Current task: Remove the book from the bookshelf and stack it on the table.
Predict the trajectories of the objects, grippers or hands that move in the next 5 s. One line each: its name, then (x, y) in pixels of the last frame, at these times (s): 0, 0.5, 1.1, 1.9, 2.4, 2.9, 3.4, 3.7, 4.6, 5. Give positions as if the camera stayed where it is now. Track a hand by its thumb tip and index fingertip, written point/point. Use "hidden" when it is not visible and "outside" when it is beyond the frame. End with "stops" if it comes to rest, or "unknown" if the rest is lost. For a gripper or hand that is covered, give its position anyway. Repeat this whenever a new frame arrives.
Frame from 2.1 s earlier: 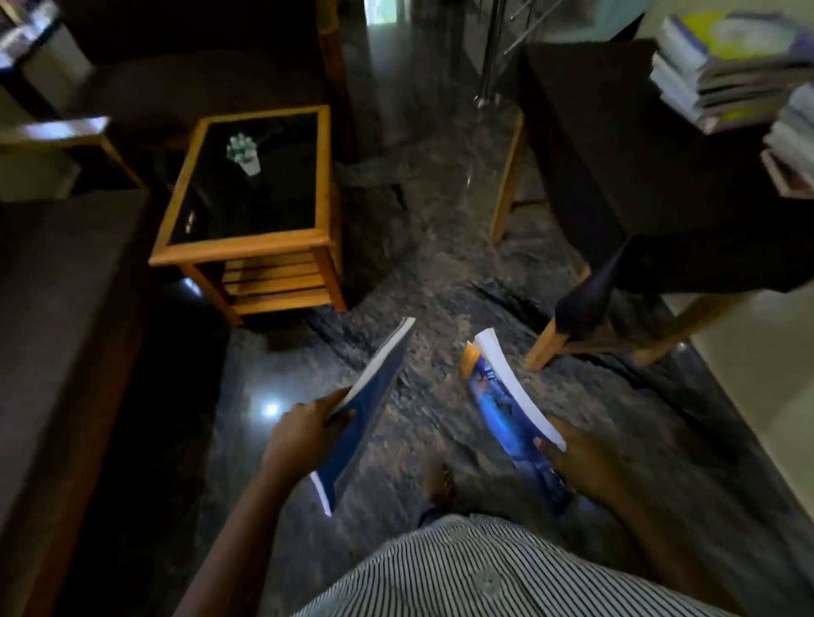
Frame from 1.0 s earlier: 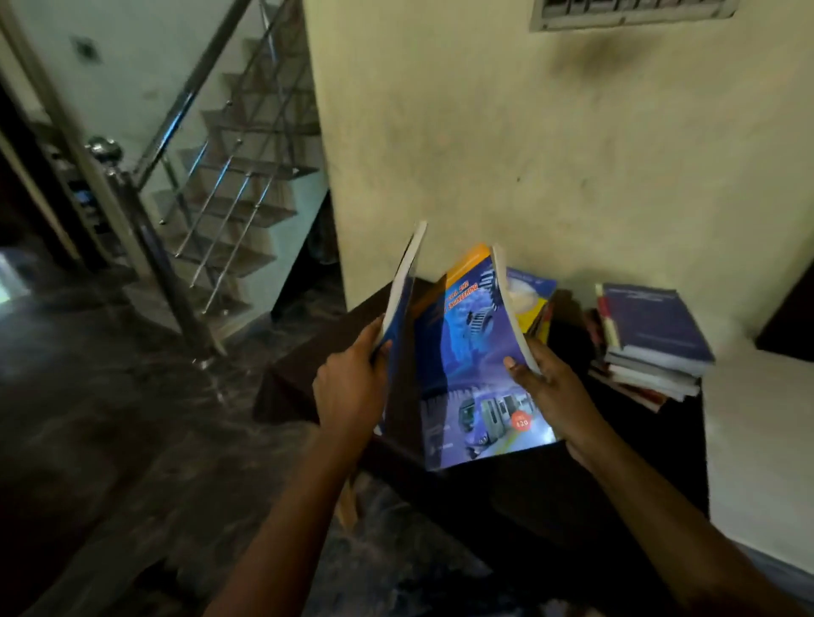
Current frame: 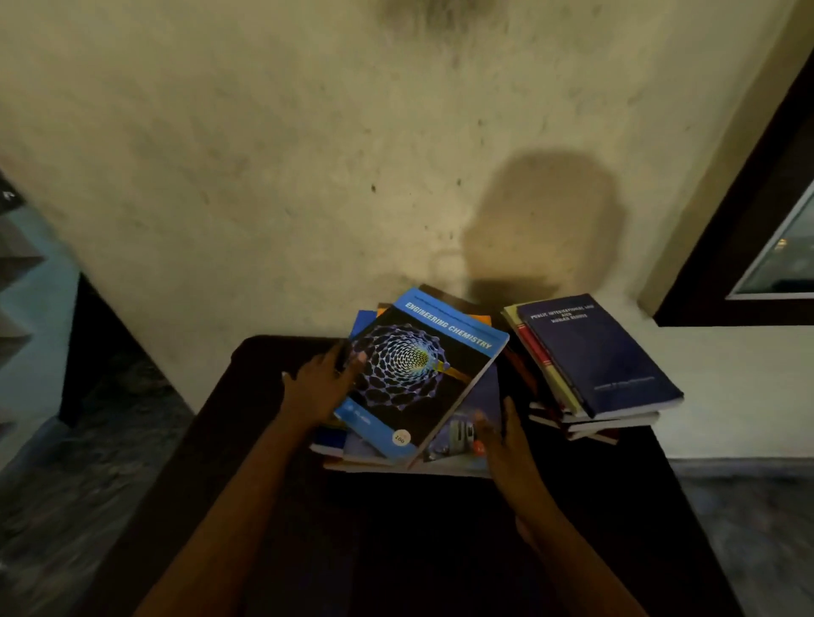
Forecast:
blue and black Engineering Chemistry book: (413, 371) (401, 367) (429, 388) hidden hidden hidden hidden hidden hidden hidden
blue-purple book with orange corner: (455, 430) (389, 443) (406, 445) hidden hidden hidden hidden hidden hidden hidden
left hand: (369, 352)/(344, 339) (372, 386)/(357, 358) outside outside outside outside outside outside unknown
right hand: (471, 412)/(493, 386) (448, 386)/(471, 374) outside outside outside outside outside outside unknown

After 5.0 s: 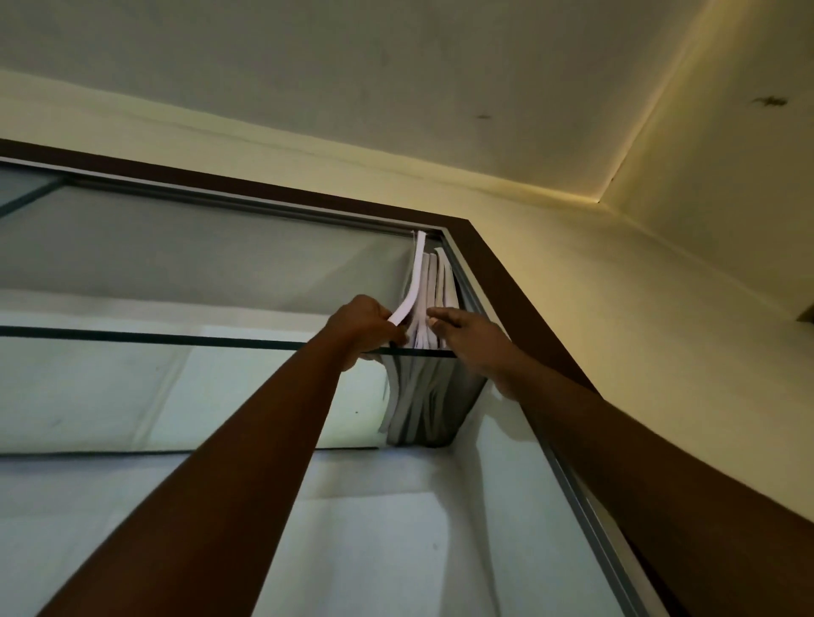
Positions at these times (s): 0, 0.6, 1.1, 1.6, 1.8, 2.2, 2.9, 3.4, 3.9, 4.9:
light green Drafting and Pleading book: (407, 299) (392, 289) (383, 281) (379, 282) (380, 285) (380, 284) (383, 284) (386, 284) (378, 285) (408, 276)
green book with orange panel: (426, 295) (419, 287) (419, 284) (408, 291) (410, 292) (412, 293) (414, 288) (416, 290) (414, 289) (431, 297)
left hand: (408, 334)/(396, 332) (385, 312)/(371, 312) (366, 312)/(352, 320) (369, 309)/(353, 316) (369, 307)/(354, 313) (368, 306)/(353, 312) (370, 306)/(354, 311) (373, 307)/(359, 310) (363, 307)/(348, 311) (411, 302)/(401, 289)
right hand: (431, 317)/(427, 306) (406, 332)/(433, 313) (415, 327)/(439, 307) (421, 333)/(414, 314) (436, 345)/(400, 327) (457, 337)/(417, 328) (426, 331)/(394, 329) (452, 345)/(411, 332) (452, 348)/(418, 338) (421, 297)/(440, 305)

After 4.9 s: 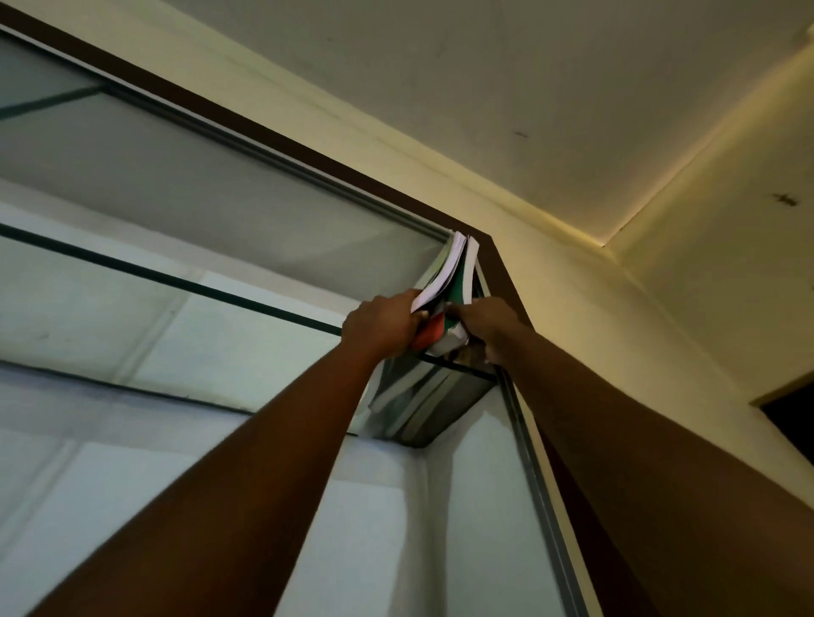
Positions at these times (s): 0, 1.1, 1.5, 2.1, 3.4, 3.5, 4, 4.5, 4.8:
light green Drafting and Pleading book: (435, 282) (648, 209) hidden hidden hidden hidden hidden hidden hidden
green book with orange panel: (452, 308) (758, 328) hidden hidden hidden hidden hidden hidden hidden
left hand: (432, 308)/(423, 291) (570, 259)/(541, 205) unknown
right hand: (440, 304)/(454, 315) (715, 336)/(727, 329) unknown

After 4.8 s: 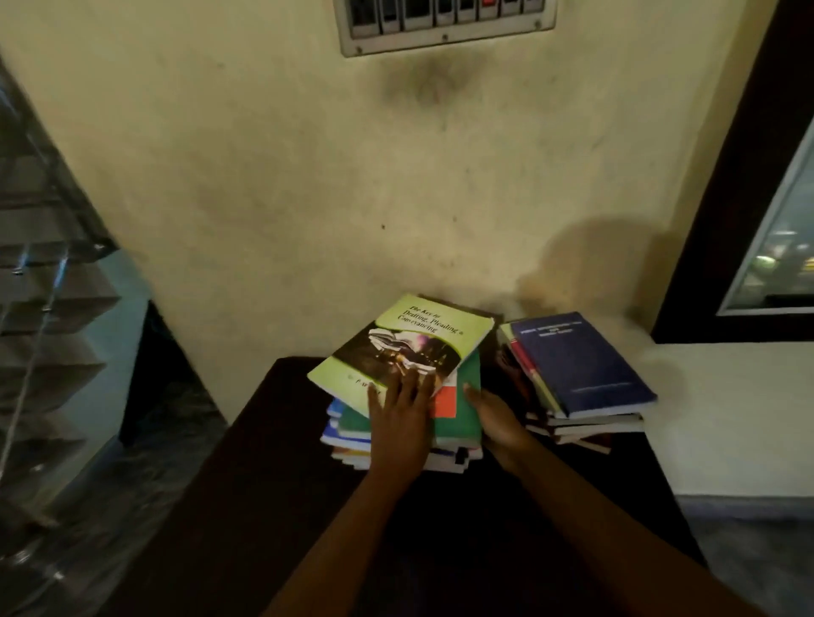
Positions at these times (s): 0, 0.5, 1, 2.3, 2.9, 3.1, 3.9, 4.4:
green book with orange panel: (445, 405) (369, 424) stops
left hand: (433, 400)/(428, 369) (489, 393)/(487, 359) outside outside outside outside unknown
right hand: (458, 386)/(446, 397) (493, 402)/(493, 394) outside outside outside outside unknown

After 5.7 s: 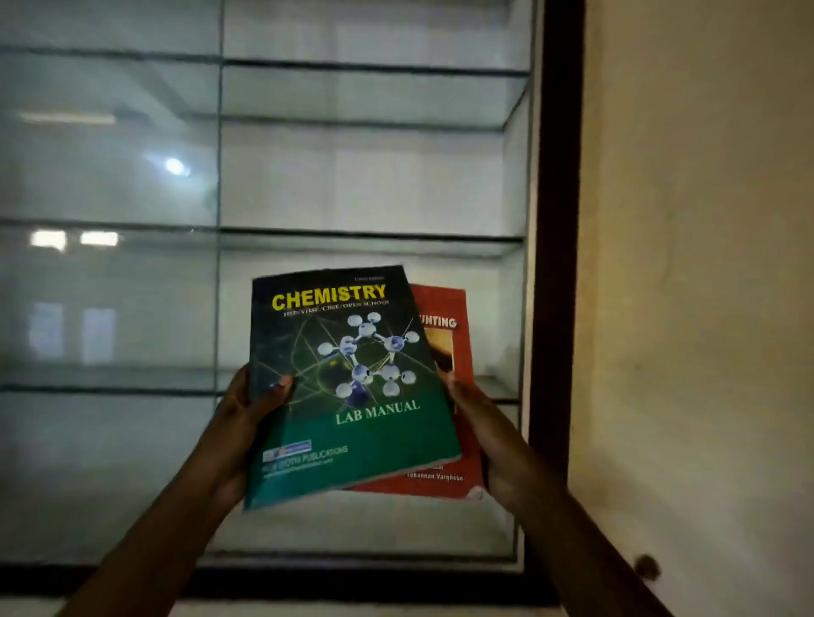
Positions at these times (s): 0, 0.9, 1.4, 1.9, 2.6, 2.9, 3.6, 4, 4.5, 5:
dark green Chemistry Lab Manual: (346, 382) hidden hidden hidden hidden hidden outside outside outside outside
red Corporate Accounting book: (443, 388) hidden hidden hidden hidden hidden outside outside outside outside

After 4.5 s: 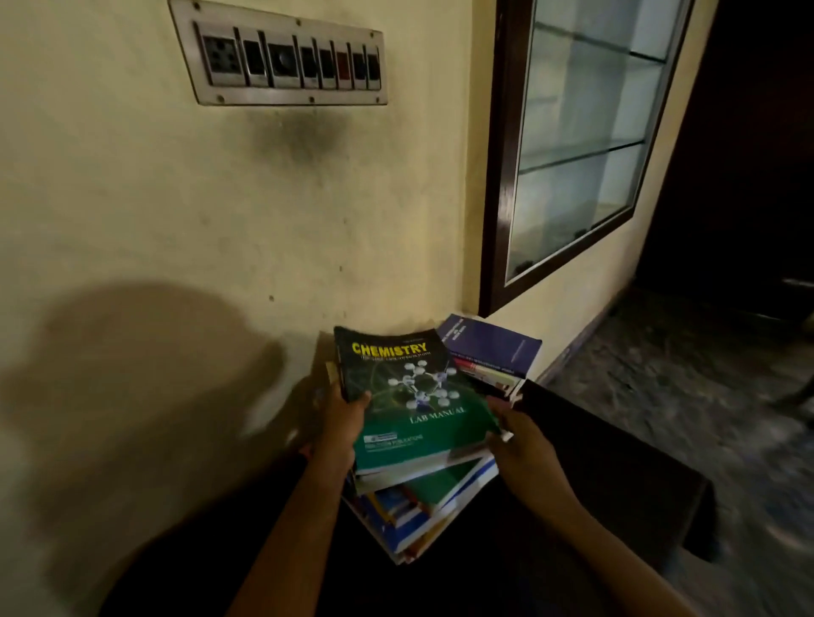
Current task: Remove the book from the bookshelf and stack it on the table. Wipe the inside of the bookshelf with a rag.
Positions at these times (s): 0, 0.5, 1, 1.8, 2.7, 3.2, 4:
dark green Chemistry Lab Manual: (410, 397) (409, 401) (413, 405) (514, 415) hidden hidden hidden
red Corporate Accounting book: (426, 467) (412, 482) (438, 468) (438, 468) hidden hidden hidden
left hand: (371, 381)/(360, 379) (372, 421)/(357, 424) (372, 472)/(361, 447) (759, 610)/(744, 587) outside outside outside
right hand: (487, 431)/(484, 396) (411, 446)/(405, 422) (425, 451)/(415, 420) outside outside outside outside

